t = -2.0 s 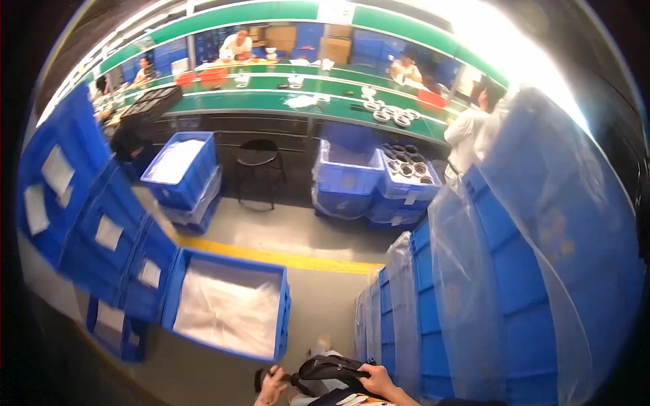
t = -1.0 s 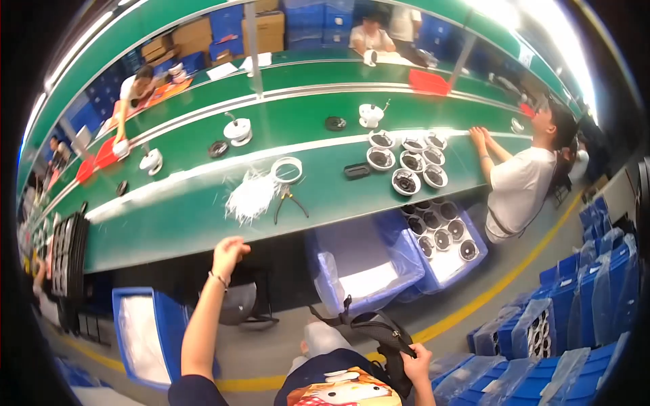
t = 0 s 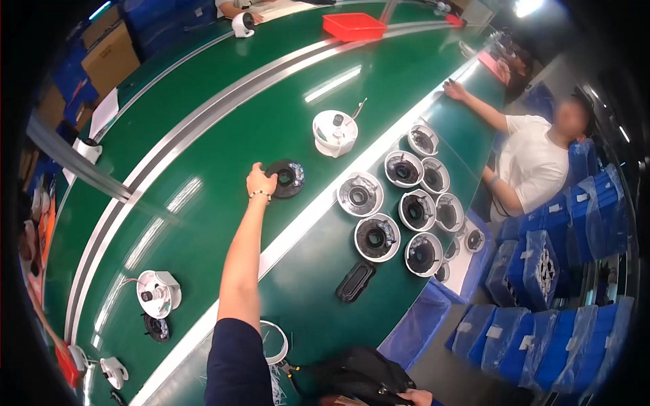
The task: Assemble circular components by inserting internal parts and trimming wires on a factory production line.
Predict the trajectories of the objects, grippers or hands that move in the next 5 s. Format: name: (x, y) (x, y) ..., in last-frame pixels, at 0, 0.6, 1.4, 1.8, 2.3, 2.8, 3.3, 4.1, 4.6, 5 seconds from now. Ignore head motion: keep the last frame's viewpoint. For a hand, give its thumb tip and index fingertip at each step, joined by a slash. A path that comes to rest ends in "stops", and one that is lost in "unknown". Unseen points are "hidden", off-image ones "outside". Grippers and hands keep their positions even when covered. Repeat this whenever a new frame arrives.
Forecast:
black waist bag: (361, 376) (334, 324) outside stops
black circular LED board: (284, 179) outside outside outside stops
black circular LED board: (156, 326) (156, 326) (156, 326) (175, 297) (208, 405) outside stops
white round camera housing: (334, 133) (334, 133) (364, 112) (286, 144) (184, 313) (256, 390) (182, 405) (147, 399) (158, 389) (160, 387)
yellow and black wire cutters: (290, 374) (290, 374) (290, 374) (290, 374) (290, 374) (290, 374) (268, 391) outside (168, 364) (167, 358)
left hand: (277, 174)/(258, 164) outside (153, 399)/(135, 398) (166, 302)/(145, 296) outside outside (285, 392)/(281, 392) outside (157, 391)/(154, 392) (164, 385)/(160, 384)
right hand: (395, 395)/(401, 393) (362, 341)/(367, 337) (375, 120)/(377, 110) (342, 144)/(333, 129) (257, 294)/(242, 291) (354, 361)/(350, 366) outside outside (167, 380)/(136, 366) (162, 365)/(144, 358)

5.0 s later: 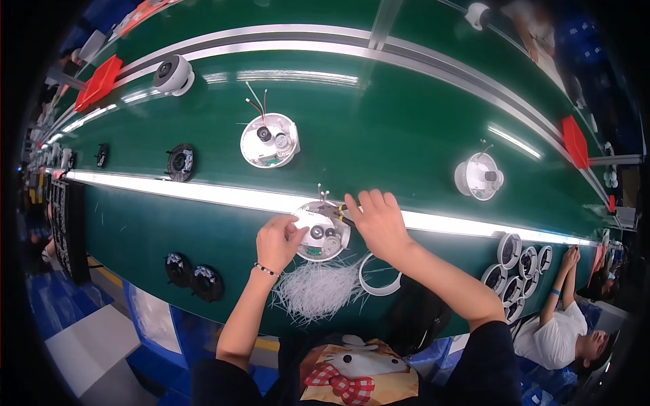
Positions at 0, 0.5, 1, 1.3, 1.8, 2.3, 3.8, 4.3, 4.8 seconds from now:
white round camera housing: (320, 231) (298, 230) (290, 221) (376, 170) (442, 116) stops
white round camera housing: (478, 177) (478, 177) (478, 177) (478, 177) (478, 177) (449, 240) (394, 273) (373, 278) (344, 272)
yellow and black wire cutters: (343, 213) (322, 211) (393, 286) (458, 308) (457, 349) (509, 308) (424, 267) (404, 265) (417, 353)
left hand: (302, 228)/(296, 222) (281, 222)/(280, 219) (269, 230)/(266, 216) (326, 169)/(329, 159) (480, 191)/(453, 167) (413, 246)/(417, 224) (377, 243)/(384, 239) (360, 246)/(367, 241) (264, 251)/(261, 215)
right hand: (370, 221)/(353, 196) (353, 223)/(338, 200) (381, 304)/(400, 275) (433, 324)/(457, 303) (427, 358)/(449, 344) (480, 330)/(511, 304) (435, 290)/(439, 260) (414, 293)/(422, 262) (400, 364)/(447, 344)

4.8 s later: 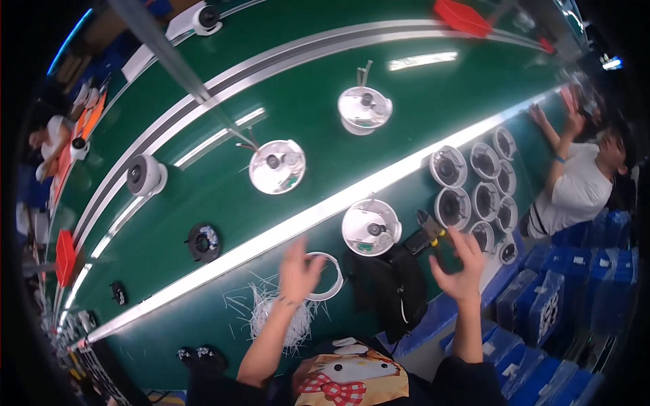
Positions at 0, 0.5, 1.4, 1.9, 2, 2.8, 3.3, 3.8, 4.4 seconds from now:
black circular LED board: (204, 243) (204, 243) (204, 243) (204, 243) (204, 243) (204, 243) (204, 243) (198, 280) (178, 332)
white round camera housing: (371, 227) (261, 236) (212, 209) stops
white round camera housing: (277, 166) (277, 166) (281, 167) (289, 162) (290, 160) (287, 177) stops
yellow and black wire cutters: (435, 238) (403, 251) (279, 147) (281, 143) (281, 143) (274, 142) (245, 320) (161, 400) outside
left hand: (317, 256)/(300, 237) (256, 247)/(257, 237) (251, 168)/(249, 163) (255, 166)/(257, 165) (256, 166)/(259, 164) (243, 184)/(245, 180) (209, 274)/(199, 264) (192, 283)/(185, 274) (178, 338)/(177, 340)
right hand: (438, 257)/(450, 226) (400, 270)/(415, 236) (301, 132)/(279, 130) (306, 133)/(287, 126) (306, 132)/(288, 126) (304, 139)/(289, 129) (244, 345)/(243, 311) outside outside

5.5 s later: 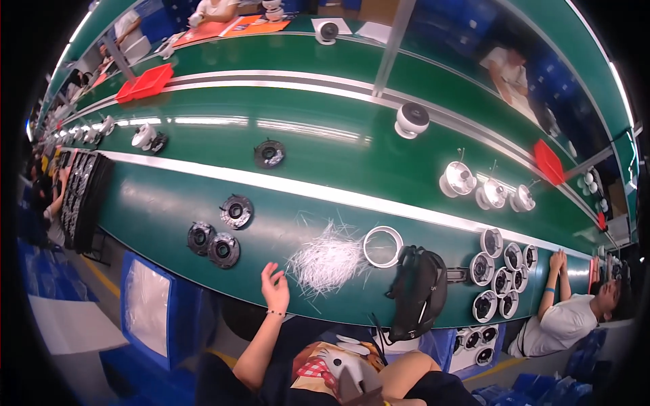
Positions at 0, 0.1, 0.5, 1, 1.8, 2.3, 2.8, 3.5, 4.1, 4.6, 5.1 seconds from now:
black circular LED board: (201, 239) (201, 239) (202, 236) (183, 227) stops
yellow and black wire cutters: (361, 391) (380, 371) (403, 271) (359, 302) (376, 285) (373, 284) (360, 282) hidden hidden hidden hidden
white plastic ring: (383, 247) (383, 247) (383, 247) (383, 247) (350, 226) (271, 241) (254, 222) stops
clear plastic liner bag: (148, 307) (148, 307) (148, 307) (148, 307) (148, 307) (148, 307) (148, 307) (144, 306) (120, 320) (129, 306) (134, 280)
left hand: (282, 277)/(270, 263) (288, 262)/(279, 246) (212, 239)/(199, 228) (255, 239)/(248, 225) (323, 226)/(324, 216) (261, 253)/(244, 243) (244, 268)/(244, 255) (135, 318)/(127, 318) (112, 337)/(107, 339) (97, 289)/(86, 285) (99, 295)/(99, 296)
right hand: outside outside (387, 291)/(400, 268) (358, 319)/(371, 296) (367, 302)/(387, 284) (365, 297)/(388, 279) (359, 281)/(380, 276) (149, 286)/(140, 275) (156, 300)/(149, 295) (139, 321)/(136, 321) (109, 258)/(107, 251)

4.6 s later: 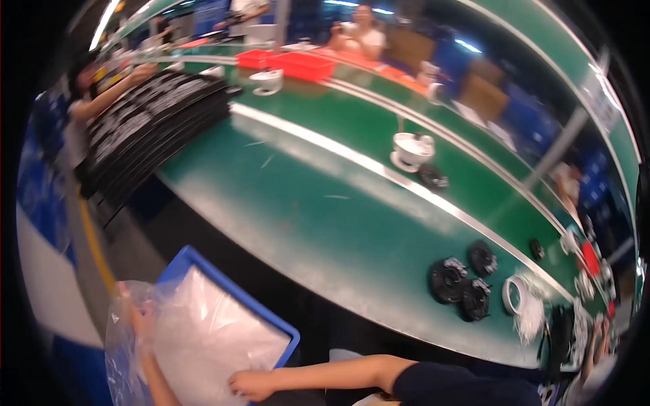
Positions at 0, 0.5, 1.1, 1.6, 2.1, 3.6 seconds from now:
clear plastic liner bag: (193, 345) (200, 304) (212, 348) (198, 343) (203, 356) (199, 354)
left hand: (148, 303)/(126, 284) (134, 301)/(130, 297) (133, 382)/(136, 387) (154, 381)/(137, 373) outside outside
right hand: (246, 395)/(237, 392) (185, 262)/(184, 249) (299, 331)/(292, 338) (216, 282)/(212, 272) (285, 352)/(287, 328) (308, 349)/(303, 342)

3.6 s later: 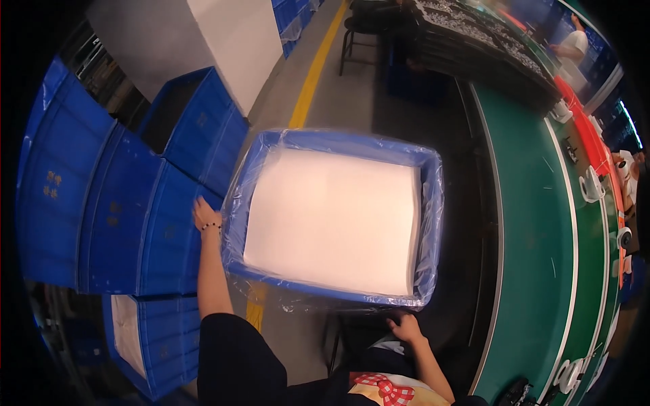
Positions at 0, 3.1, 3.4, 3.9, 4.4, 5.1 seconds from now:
white round camera housing: (569, 376) (569, 376) (569, 376) (569, 376) outside (567, 273)
right hand: (392, 320)/(395, 312) outside outside outside unknown

